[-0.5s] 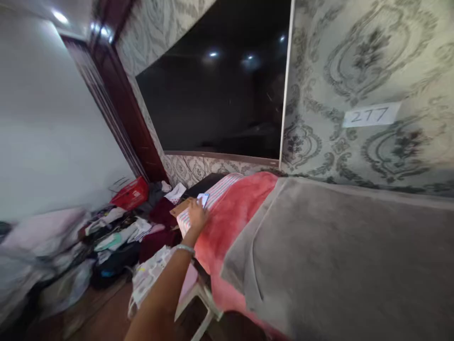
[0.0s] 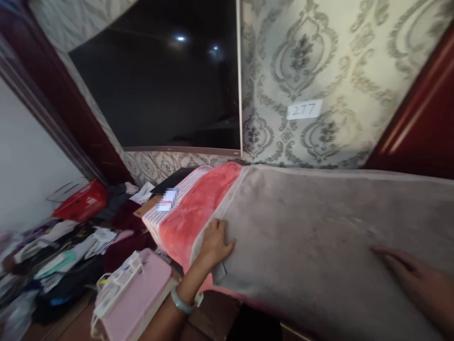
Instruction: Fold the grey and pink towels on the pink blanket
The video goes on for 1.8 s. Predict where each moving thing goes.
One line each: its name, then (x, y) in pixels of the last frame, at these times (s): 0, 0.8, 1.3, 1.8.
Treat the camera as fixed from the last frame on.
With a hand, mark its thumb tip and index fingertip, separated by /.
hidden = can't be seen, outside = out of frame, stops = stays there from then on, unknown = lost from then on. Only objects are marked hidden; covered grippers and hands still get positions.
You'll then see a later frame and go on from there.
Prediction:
grey fleece towel: (333, 242) (347, 255) (333, 238) hidden
left hand: (231, 240)/(227, 225) (210, 231)/(213, 220) (220, 208)/(224, 203) unknown
right hand: (387, 257)/(376, 254) (388, 255)/(373, 250) (371, 236)/(359, 237) (331, 213)/(323, 214)

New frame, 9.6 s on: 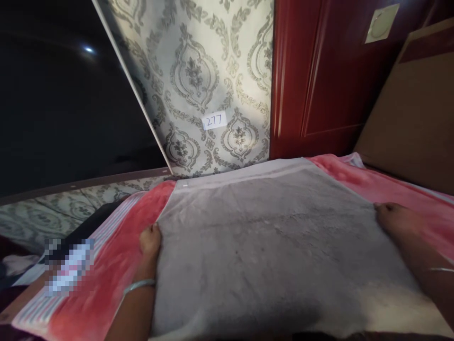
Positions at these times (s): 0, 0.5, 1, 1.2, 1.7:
grey fleece towel: (270, 242) (263, 228) (261, 223) stops
left hand: (155, 224)/(159, 228) (170, 198)/(171, 205) (171, 194)/(170, 198) (171, 194)/(169, 196) (228, 200)/(230, 191)
right hand: (376, 202)/(375, 207) (337, 178)/(342, 186) (331, 174)/(335, 179) (331, 175)/(333, 178) (279, 184)/(275, 178)

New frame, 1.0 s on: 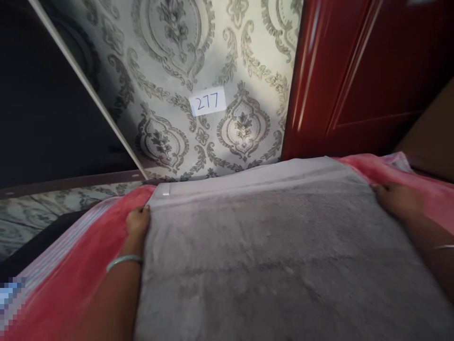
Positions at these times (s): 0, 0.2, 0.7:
left hand: (147, 207)/(147, 210) (147, 207)/(145, 208) (226, 221)/(229, 204)
right hand: (373, 184)/(375, 190) (375, 185)/(374, 189) (298, 196)/(290, 185)

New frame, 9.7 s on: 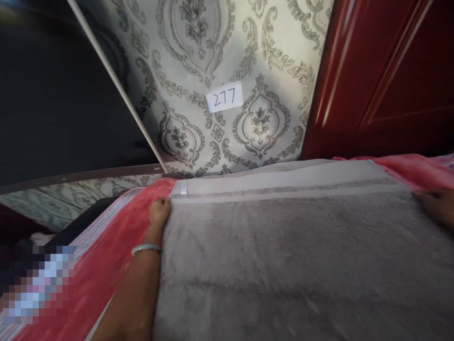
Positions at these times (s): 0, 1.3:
grey fleece towel: (294, 265) (312, 312)
left hand: (167, 200)/(168, 204) (174, 244)/(174, 229)
right hand: (411, 184)/(406, 187) (449, 268)/(410, 226)

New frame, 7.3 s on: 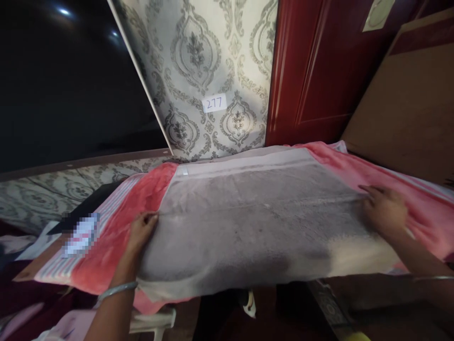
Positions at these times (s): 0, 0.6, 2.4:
grey fleece towel: (262, 218) (251, 219) (271, 215)
left hand: (158, 215)/(159, 215) (233, 210)/(234, 211) (166, 221)/(168, 223)

